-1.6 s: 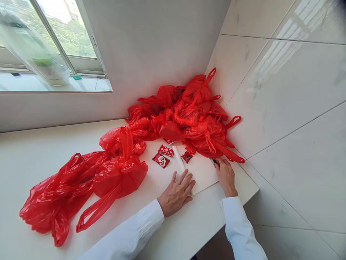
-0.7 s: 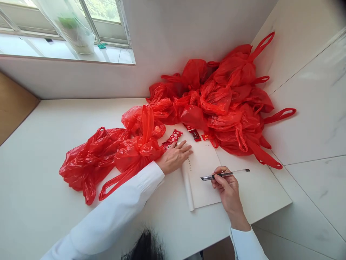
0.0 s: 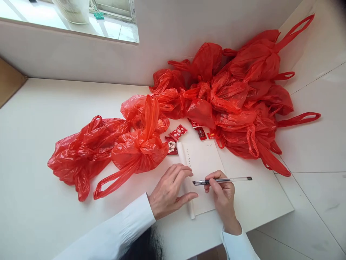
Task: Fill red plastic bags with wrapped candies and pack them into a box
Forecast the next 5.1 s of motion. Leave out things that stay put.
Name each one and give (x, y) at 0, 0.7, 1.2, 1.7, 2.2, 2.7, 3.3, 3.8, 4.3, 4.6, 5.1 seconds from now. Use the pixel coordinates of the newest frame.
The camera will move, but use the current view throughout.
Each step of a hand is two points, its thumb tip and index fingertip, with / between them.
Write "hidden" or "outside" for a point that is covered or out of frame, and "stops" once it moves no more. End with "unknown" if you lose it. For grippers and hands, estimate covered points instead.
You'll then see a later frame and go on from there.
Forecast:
black and clear pen: (224, 181) (258, 179) (223, 179) (220, 184) (225, 185) (225, 188) stops
pen cap: (198, 183) (197, 215) (202, 221) (201, 217) (201, 214) stops
left hand: (197, 193)/(193, 178) (201, 220)/(191, 213) (204, 222)/(196, 212) (202, 215)/(195, 212) (199, 211)/(194, 207) stops
right hand: (210, 179)/(206, 181) (244, 172)/(239, 170) (201, 173)/(200, 174) (198, 171)/(200, 175) (200, 173)/(204, 181) stops

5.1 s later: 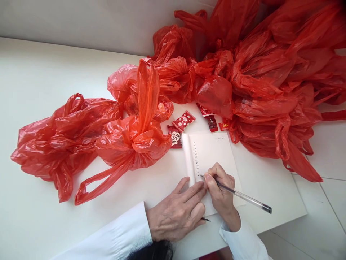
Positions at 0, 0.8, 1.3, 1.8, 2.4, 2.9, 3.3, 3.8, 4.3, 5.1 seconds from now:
white notepad: (211, 169) (205, 175) stops
black and clear pen: (236, 193) (246, 180) (275, 247) (252, 244) outside outside (312, 234) (234, 201) stops
pen cap: (205, 220) (202, 220) (189, 207) (198, 245) outside outside (230, 229) hidden hidden outside
open red plastic bag of candies: (61, 142) (61, 142) (61, 142) (61, 142) (61, 142) (61, 142) (61, 142) (76, 153) (43, 172) (51, 181)
knotted red plastic bag: (133, 141) (133, 141) (133, 141) (133, 141) (133, 141) (133, 141) (133, 141) (133, 141) (133, 141) (145, 159)
left hand: (204, 218)/(198, 210) (205, 222)/(198, 217) (198, 210)/(200, 205) outside/(198, 230) outside/(192, 237) (173, 253)/(164, 221) unknown
right hand: (207, 174)/(211, 184) (222, 167)/(225, 178) (257, 216)/(223, 234) (232, 216)/(198, 197) (206, 213)/(154, 197) (196, 219)/(143, 189) (267, 177)/(239, 170) (214, 164)/(220, 148) (29, 157)/(15, 153) (152, 164)/(144, 150)

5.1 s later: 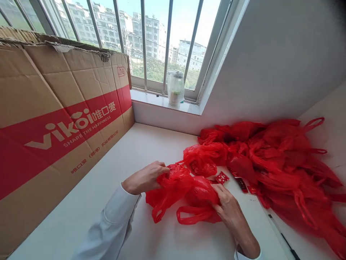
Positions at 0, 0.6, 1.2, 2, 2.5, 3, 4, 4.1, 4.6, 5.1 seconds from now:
open red plastic bag of candies: (169, 189) (172, 186) (167, 185) (178, 196) (190, 192) (192, 206) (184, 204) (187, 207) (183, 207) (182, 208)
knotted red plastic bag: (203, 196) (194, 129) (189, 137) stops
left hand: (160, 183)/(166, 185) (166, 187)/(168, 189) (170, 168)/(163, 177) (181, 181)/(174, 185) (172, 213)/(168, 208) (179, 245)/(169, 247) (192, 214)/(194, 208) (191, 217)/(195, 210) (154, 215)/(167, 197) (174, 201)/(173, 194)
right hand: (213, 198)/(206, 188) (197, 124)/(196, 122) (183, 171)/(181, 175) (196, 178)/(193, 173) (238, 165)/(240, 156) (203, 200)/(191, 192) (201, 220)/(191, 191) (204, 212)/(194, 188) (210, 209)/(206, 201) (192, 191)/(187, 188)

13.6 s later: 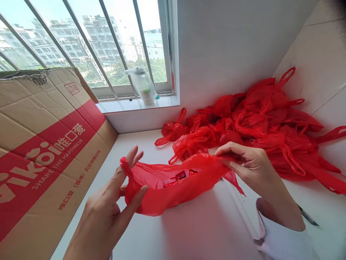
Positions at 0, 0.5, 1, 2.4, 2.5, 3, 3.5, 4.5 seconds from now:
open red plastic bag of candies: (173, 186) (178, 190) (181, 189) (194, 211) (192, 207) (184, 213) (183, 212) (193, 204)
right hand: (219, 159)/(214, 160) (226, 159)/(214, 158) (228, 160)/(216, 160) (198, 170)/(183, 158) (196, 167)/(187, 157) (191, 193)/(191, 197) (193, 182)/(184, 164) (193, 185)/(180, 182)

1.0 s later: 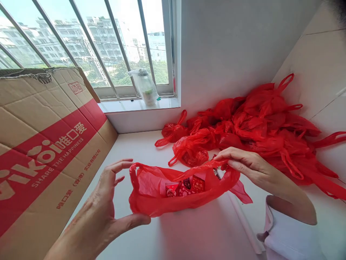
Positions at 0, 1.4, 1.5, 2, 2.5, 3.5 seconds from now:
open red plastic bag of candies: (181, 189) (194, 212) (192, 208) (183, 214) (182, 213) (192, 205)
left hand: (147, 208)/(132, 162) (187, 186)/(192, 187) (188, 182)/(191, 193) (188, 174)/(194, 186) (197, 199)/(194, 189) (177, 182)/(185, 187)
right hand: (228, 162)/(215, 162) (199, 171)/(184, 159) (196, 168)/(187, 158) (191, 194)/(191, 197) (193, 183)/(185, 165) (192, 186)/(180, 183)

